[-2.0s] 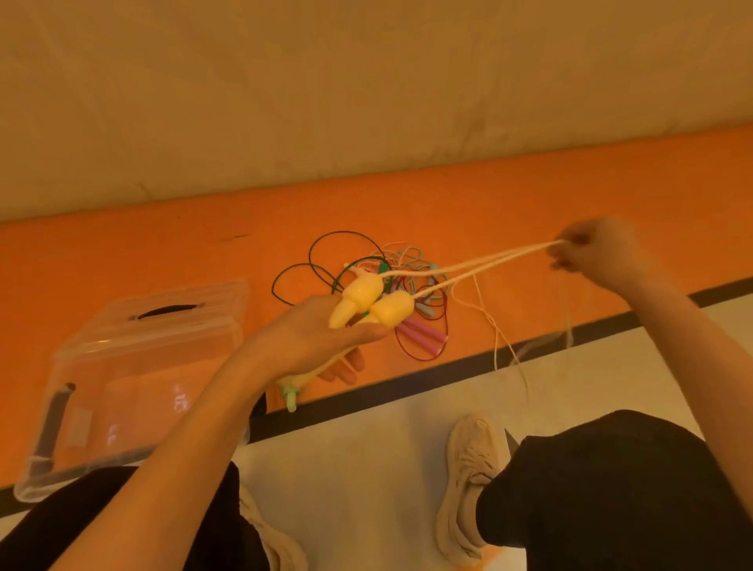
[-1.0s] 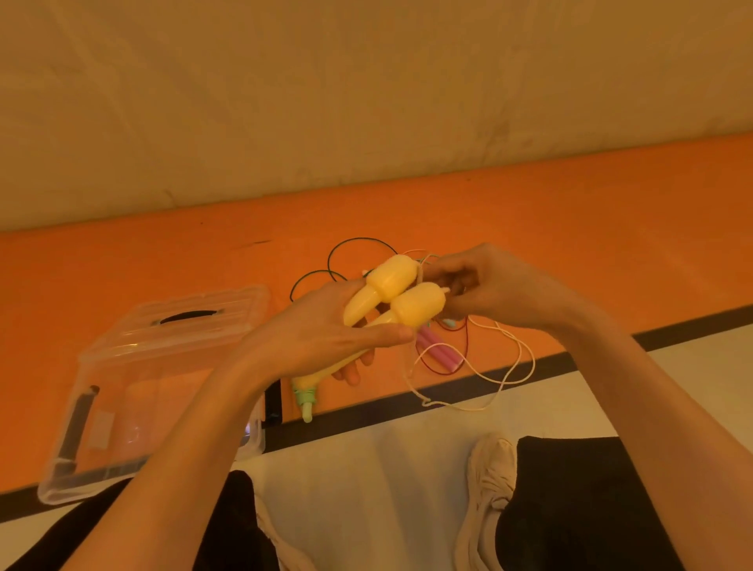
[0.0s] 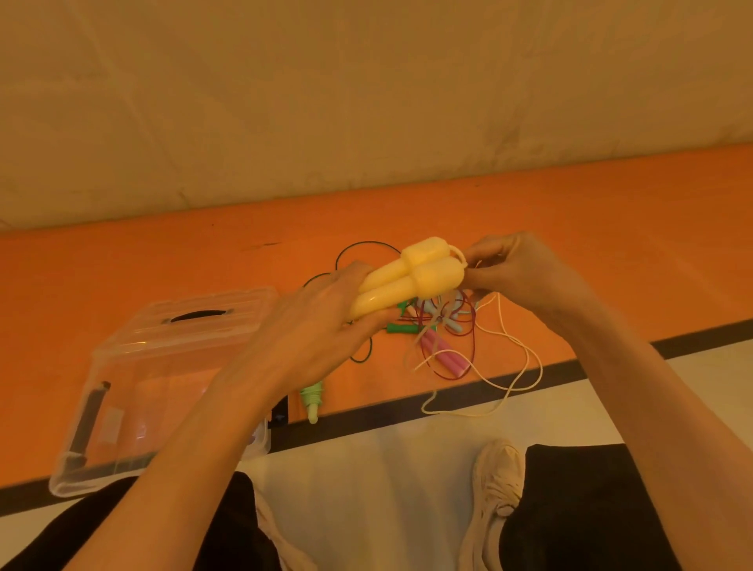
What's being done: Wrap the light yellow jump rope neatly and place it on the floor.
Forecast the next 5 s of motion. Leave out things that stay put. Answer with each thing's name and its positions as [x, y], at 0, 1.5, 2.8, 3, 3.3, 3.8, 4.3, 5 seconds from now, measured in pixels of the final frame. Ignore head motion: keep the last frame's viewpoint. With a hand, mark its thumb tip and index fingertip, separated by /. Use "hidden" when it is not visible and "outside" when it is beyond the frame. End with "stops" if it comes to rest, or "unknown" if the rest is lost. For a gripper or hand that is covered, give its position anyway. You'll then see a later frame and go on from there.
light yellow jump rope: [398, 286] [411, 274] [418, 285] [415, 289] [404, 273] [423, 280] [414, 275] [394, 287]
left hand: [401, 314]/[383, 287] [412, 289]/[425, 289] [428, 316]/[404, 291] [426, 316]/[404, 297] [409, 302]/[392, 291] [423, 311]/[418, 335] [412, 297]/[400, 327] [396, 320]/[376, 300]
right hand: [444, 281]/[443, 271] [468, 247]/[446, 237] [444, 245]/[430, 250] [442, 246]/[430, 250] [484, 243]/[448, 238] [489, 255]/[473, 242] [488, 247]/[467, 232] [460, 265]/[444, 265]

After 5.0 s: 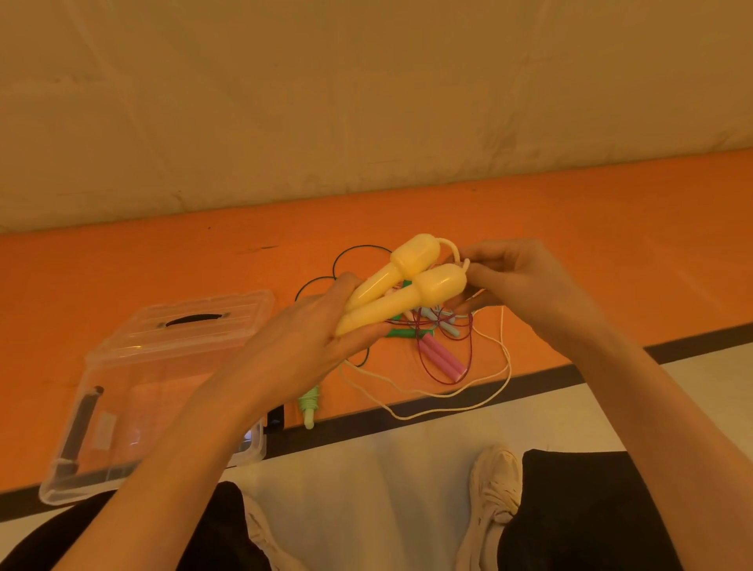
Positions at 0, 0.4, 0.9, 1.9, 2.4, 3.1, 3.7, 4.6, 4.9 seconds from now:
light yellow jump rope: [392, 293] [392, 303] [391, 312] [408, 309] [398, 295] [392, 293] [395, 291] [419, 289] [416, 283]
left hand: [393, 327]/[373, 306] [391, 335]/[382, 319] [387, 342]/[384, 332] [406, 339]/[403, 330] [400, 333]/[375, 296] [389, 317]/[381, 309] [395, 319]/[376, 309] [427, 325]/[404, 309] [416, 312]/[412, 292]
right hand: [458, 271]/[442, 271] [454, 288]/[449, 279] [467, 306]/[460, 303] [516, 298]/[490, 287] [483, 275]/[465, 279] [468, 289]/[443, 259] [458, 260]/[450, 254] [421, 261]/[417, 266] [421, 253]/[421, 264]

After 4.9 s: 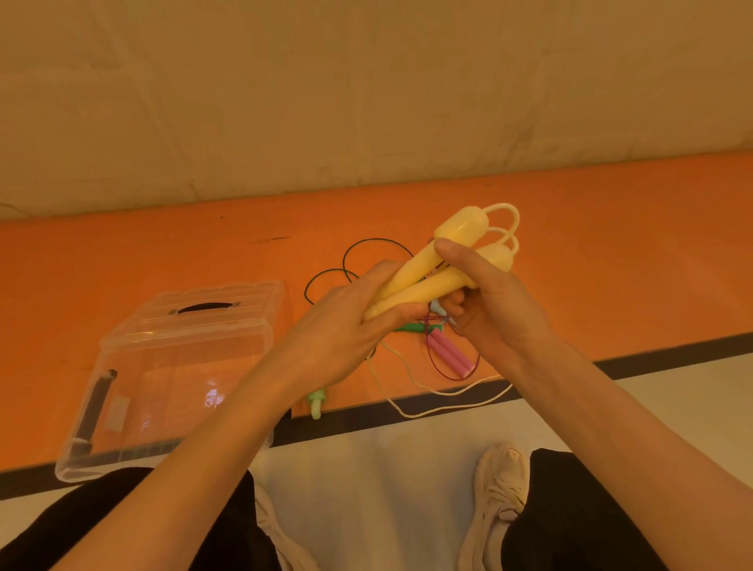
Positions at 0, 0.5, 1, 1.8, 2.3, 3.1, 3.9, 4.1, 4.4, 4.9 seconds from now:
light yellow jump rope: [429, 276] [427, 262] [386, 265] [404, 296] [402, 316] [414, 355] [422, 385] [421, 380] [396, 350] [405, 352]
left hand: [429, 305]/[425, 285] [421, 288]/[401, 295] [391, 286]/[369, 280] [397, 303]/[383, 305] [410, 339]/[387, 318] [413, 362]/[391, 353] [421, 419]/[422, 357] [421, 425]/[413, 353] [383, 390]/[384, 341] [399, 392]/[389, 340]
right hand: [436, 245]/[435, 256] [439, 258]/[421, 261] [385, 347]/[399, 361] [417, 333]/[412, 330] [412, 314]/[431, 313] [385, 244]/[409, 236] [387, 271]/[391, 263] [385, 269]/[388, 265] [409, 268]/[395, 248] [409, 257]/[407, 260]

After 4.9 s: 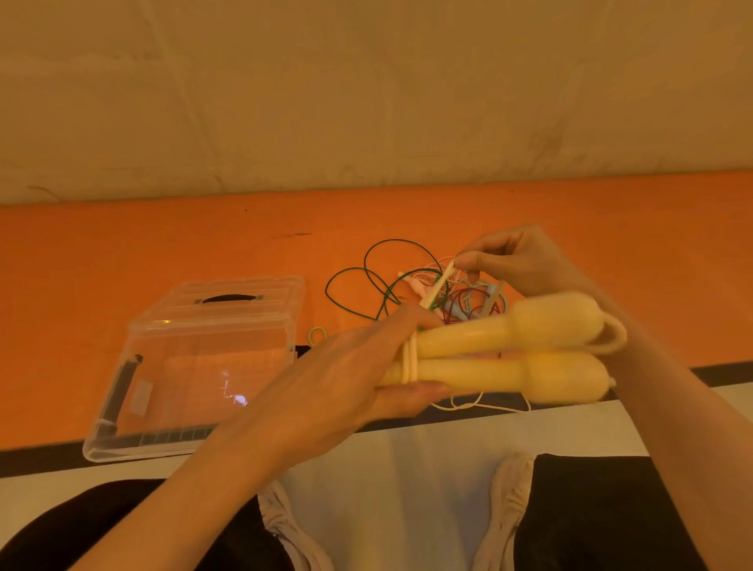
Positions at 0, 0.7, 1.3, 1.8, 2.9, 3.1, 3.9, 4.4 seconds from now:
light yellow jump rope: [456, 357] [377, 250] [418, 289] [422, 310] [415, 319] [416, 319] [390, 322] [449, 400]
left hand: [465, 397]/[451, 344] [381, 276]/[360, 260] [411, 304]/[389, 291] [419, 327]/[412, 302] [409, 340]/[384, 324] [406, 331]/[386, 328] [383, 333]/[378, 310] [442, 414]/[453, 347]
right hand: [455, 261]/[454, 264] [401, 372]/[401, 385] [433, 334]/[432, 359] [455, 321]/[455, 358] [420, 331]/[415, 365] [428, 317]/[421, 353] [525, 225]/[524, 257] [452, 226]/[457, 254]

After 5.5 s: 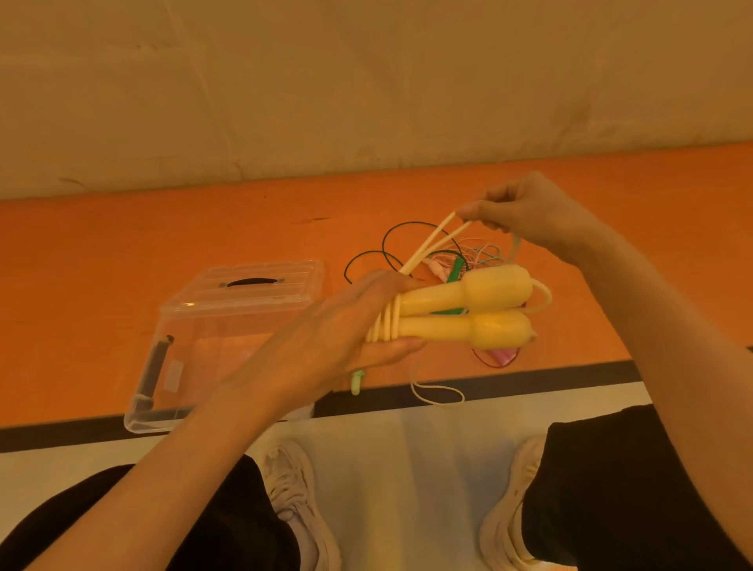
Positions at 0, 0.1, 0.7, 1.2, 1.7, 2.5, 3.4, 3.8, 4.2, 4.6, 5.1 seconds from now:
light yellow jump rope: [420, 314] [428, 309] [424, 301] [403, 247] [366, 218] [397, 253] [370, 254] [400, 301] [417, 331] [432, 340] [435, 332]
left hand: [432, 341]/[432, 295] [436, 334]/[434, 292] [432, 324]/[434, 286] [425, 286]/[409, 238] [391, 238]/[363, 202] [406, 291]/[377, 241] [374, 280]/[348, 253] [405, 322]/[397, 283] [416, 353]/[420, 306] [425, 366]/[432, 315] [438, 356]/[434, 301]
right hand: [453, 210]/[474, 231] [454, 206]/[477, 227] [495, 183]/[486, 201] [489, 227]/[493, 243] [467, 290]/[467, 305] [451, 316]/[451, 340] [541, 224]/[526, 238] [497, 161]/[495, 182] [443, 174]/[440, 193] [425, 199]/[430, 219] [435, 211]/[451, 226]

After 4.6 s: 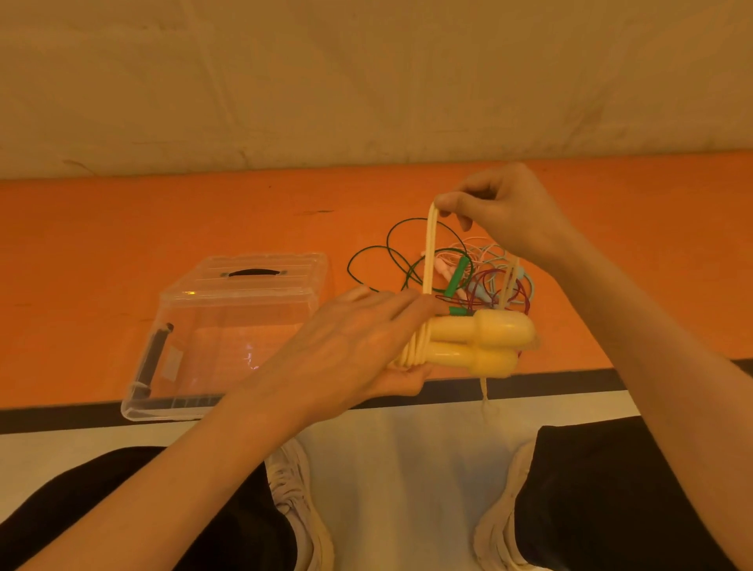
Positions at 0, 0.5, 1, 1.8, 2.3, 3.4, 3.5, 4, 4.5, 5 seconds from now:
light yellow jump rope: [438, 340] [441, 333] [412, 315] [373, 231] [389, 240] [398, 271] [408, 279] [410, 292] [437, 320] [418, 294]
left hand: [430, 368]/[438, 314] [444, 358]/[442, 301] [420, 347]/[421, 280] [390, 257]/[370, 221] [395, 270]/[379, 221] [412, 293]/[390, 253] [424, 304]/[397, 265] [412, 310]/[406, 270] [431, 348]/[450, 268] [427, 321]/[424, 268]
right hand: [436, 194]/[440, 216] [446, 207]/[461, 224] [488, 208]/[493, 216] [482, 257]/[483, 267] [472, 321]/[470, 340] [525, 227]/[517, 226] [513, 216]/[513, 216] [511, 197]/[513, 201] [447, 208]/[451, 217] [464, 223]/[471, 214]

